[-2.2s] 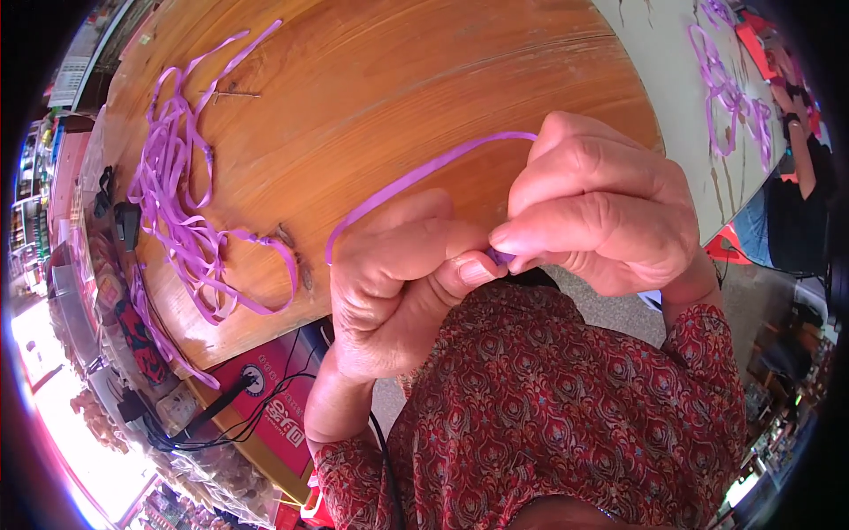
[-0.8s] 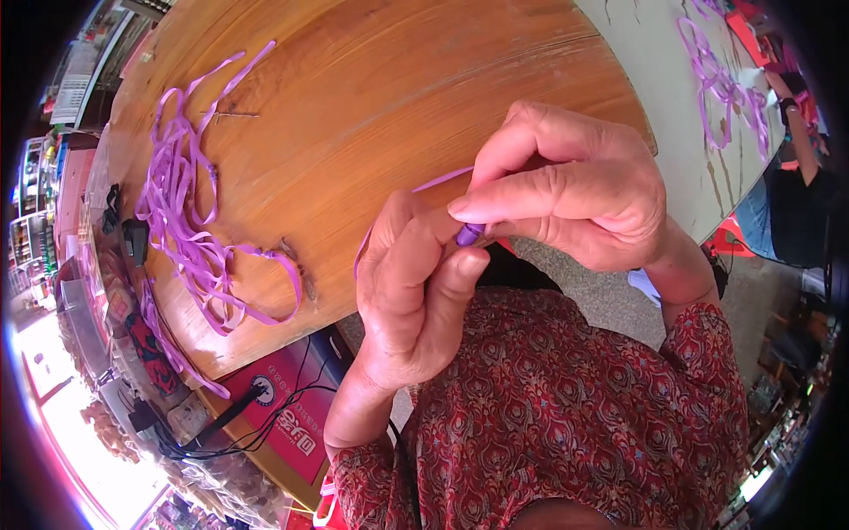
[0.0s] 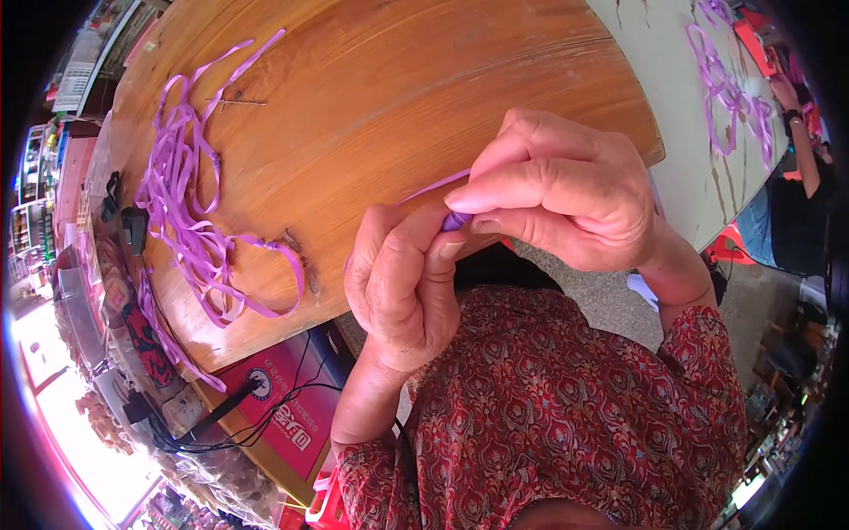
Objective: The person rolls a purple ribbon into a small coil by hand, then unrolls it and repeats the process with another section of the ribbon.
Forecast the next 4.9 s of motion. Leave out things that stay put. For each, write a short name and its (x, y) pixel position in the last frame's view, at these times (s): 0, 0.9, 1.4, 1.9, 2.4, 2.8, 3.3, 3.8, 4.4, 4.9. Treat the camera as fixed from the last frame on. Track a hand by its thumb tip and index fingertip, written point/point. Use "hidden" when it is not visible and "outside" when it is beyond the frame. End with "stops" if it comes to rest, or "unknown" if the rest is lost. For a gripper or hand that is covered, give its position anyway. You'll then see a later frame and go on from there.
purple ribbon: (440, 184) (427, 191) (417, 222) (386, 215) (381, 211) (491, 199) (508, 187) (653, 66) (690, 68) hidden
left hand: (461, 224)/(444, 206) (501, 277)/(471, 251) (480, 285)/(480, 272) (498, 268)/(478, 247) (472, 238)/(486, 225) (430, 212)/(484, 220) (450, 201)/(488, 207) (428, 150)/(416, 126) (422, 138)/(424, 132) (232, 177)/(224, 175)
right hand: (481, 228)/(463, 198) (521, 263)/(500, 246) (520, 277)/(521, 264) (513, 268)/(500, 248) (514, 256)/(486, 188) (526, 206)/(506, 178) (526, 220)/(500, 159) (755, 66)/(748, 41) (703, 49)/(699, 35) (506, 118)/(494, 105)

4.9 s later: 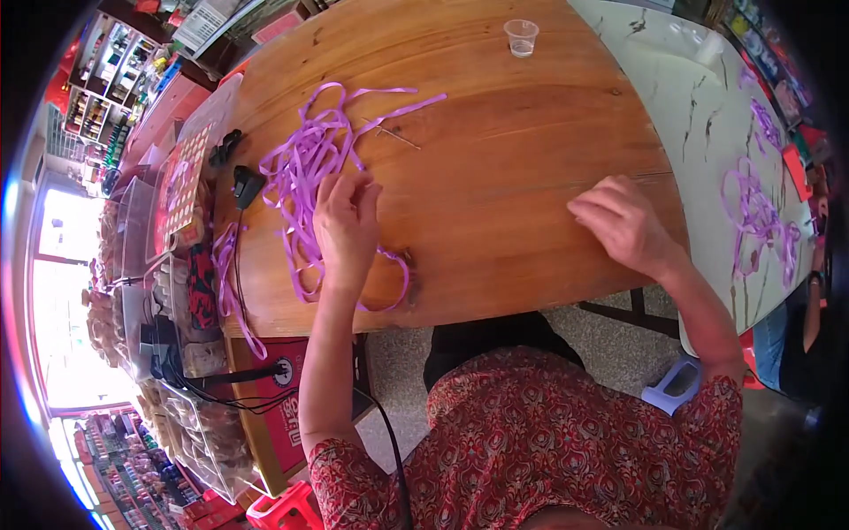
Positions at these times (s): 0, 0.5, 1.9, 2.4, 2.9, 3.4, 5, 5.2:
purple ribbon: (361, 132) (369, 159) (454, 202) (458, 199) (459, 191) (453, 192) (441, 181) (446, 180)
left hand: (377, 187)/(371, 183) (363, 173)/(356, 169) (562, 205)/(562, 176) (556, 199)/(554, 193) (564, 198)/(565, 193) (559, 193)/(558, 189) (525, 175)/(528, 173) (529, 182)/(530, 177)
right hand: (590, 218)/(586, 206) (578, 249)/(572, 238) (577, 201)/(569, 190) (584, 198)/(578, 188) (598, 202)/(596, 194) (580, 224)/(571, 215) (551, 187)/(535, 165) (555, 191)/(537, 169)

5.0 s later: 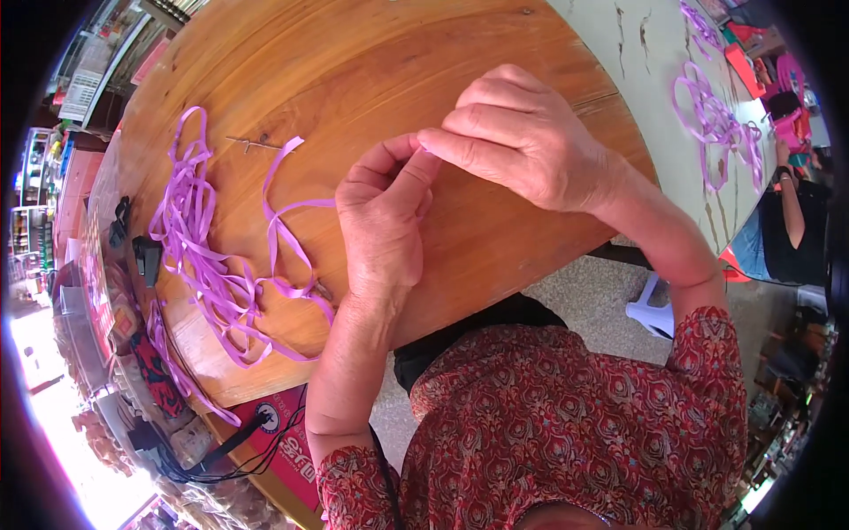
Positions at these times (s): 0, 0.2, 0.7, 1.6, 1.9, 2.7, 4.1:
left hand: (427, 147)/(430, 143) (435, 154)/(435, 146) (428, 141)/(425, 138) (400, 149)/(407, 133) (398, 146)/(406, 132) (430, 160)/(425, 143) (382, 145)/(394, 154)
right hand: (466, 154)/(435, 133) (472, 159)/(439, 139) (453, 151)/(451, 131) (436, 145)/(427, 127) (438, 144)/(432, 131) (455, 133)/(450, 130) (471, 135)/(459, 102)

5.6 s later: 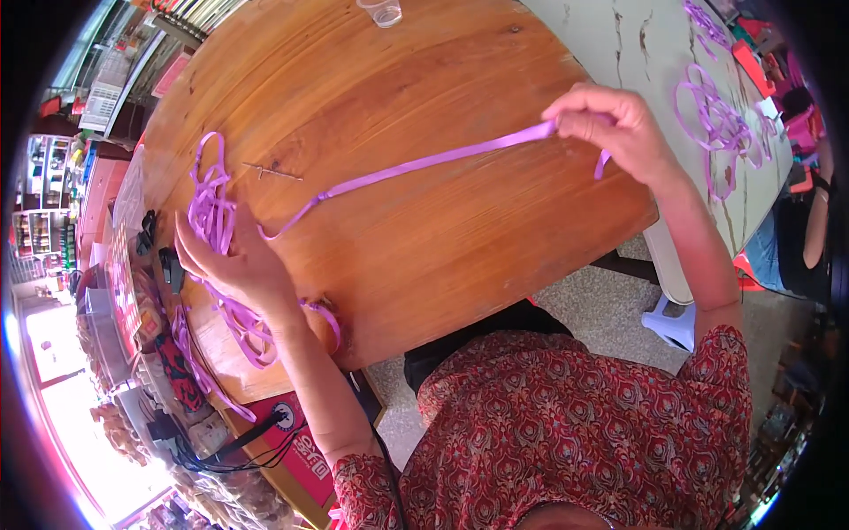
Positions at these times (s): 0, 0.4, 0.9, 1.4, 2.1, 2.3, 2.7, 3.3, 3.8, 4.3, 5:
purple ribbon: (378, 176) (340, 194) (341, 181) (344, 180) (352, 179) stops
left hand: (235, 204)/(201, 202) (530, 162)/(527, 135) (458, 139)/(443, 93) (480, 157)/(487, 150) (486, 162)/(480, 148) (484, 167)/(479, 154) (475, 160)/(471, 152) (477, 150)/(474, 137) (478, 150)/(476, 137) (472, 152)/(476, 148) (484, 158)/(479, 152)
right hand: (566, 119)/(552, 112) (533, 163)/(528, 144) (526, 145)/(512, 129) (515, 141)/(501, 116) (522, 158)/(503, 142) (523, 156)/(507, 138) (528, 161)/(523, 145) (508, 156)/(488, 147) (496, 144)/(477, 127) (497, 153)/(482, 136) (503, 144)/(489, 119)

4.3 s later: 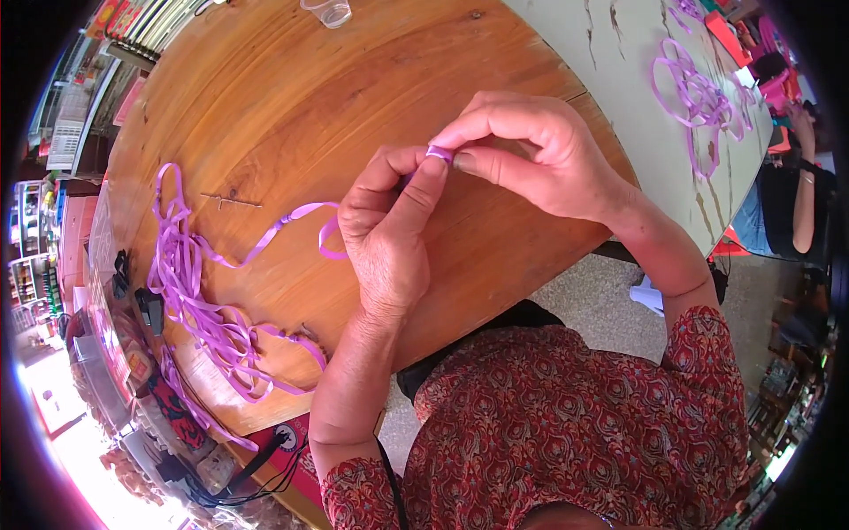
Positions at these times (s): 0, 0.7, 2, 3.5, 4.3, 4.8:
left hand: (435, 162)/(440, 157) (449, 168)/(443, 162) (440, 167)/(437, 150) (448, 176)/(437, 156) (459, 176)/(453, 149) (461, 173)/(456, 151)
right hand: (464, 160)/(444, 144) (470, 149)/(451, 125) (468, 141)/(457, 126) (482, 157)/(470, 145) (485, 147)/(485, 142) (488, 134)/(479, 130)

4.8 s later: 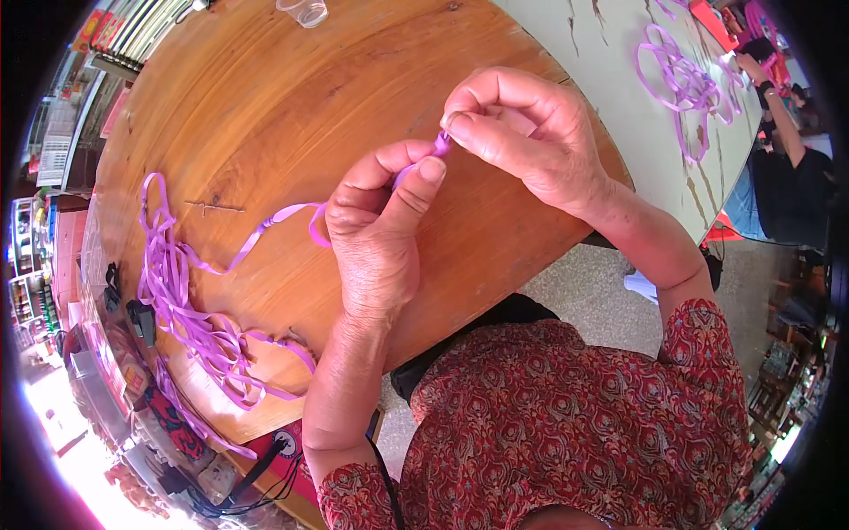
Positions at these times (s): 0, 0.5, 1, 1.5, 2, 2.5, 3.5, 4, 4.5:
purple ribbon: (288, 211) (289, 211) (290, 212) (289, 211) (278, 217) (276, 220) (287, 204) (283, 219) (297, 232)
left hand: (433, 169)/(426, 147) (422, 170)/(417, 150) (427, 169)/(423, 152) (426, 170)/(422, 154) (432, 162)/(432, 154) (387, 147)/(380, 127) (271, 225)/(273, 211) (280, 243)/(286, 214) (283, 248)/(298, 224)
right hand: (459, 126)/(449, 123) (460, 113)/(451, 106) (453, 140)/(454, 130) (454, 137)/(438, 119) (477, 154)/(467, 135) (493, 95)/(489, 86) (356, 278)/(315, 212) (323, 236)/(297, 206) (353, 226)/(324, 223)

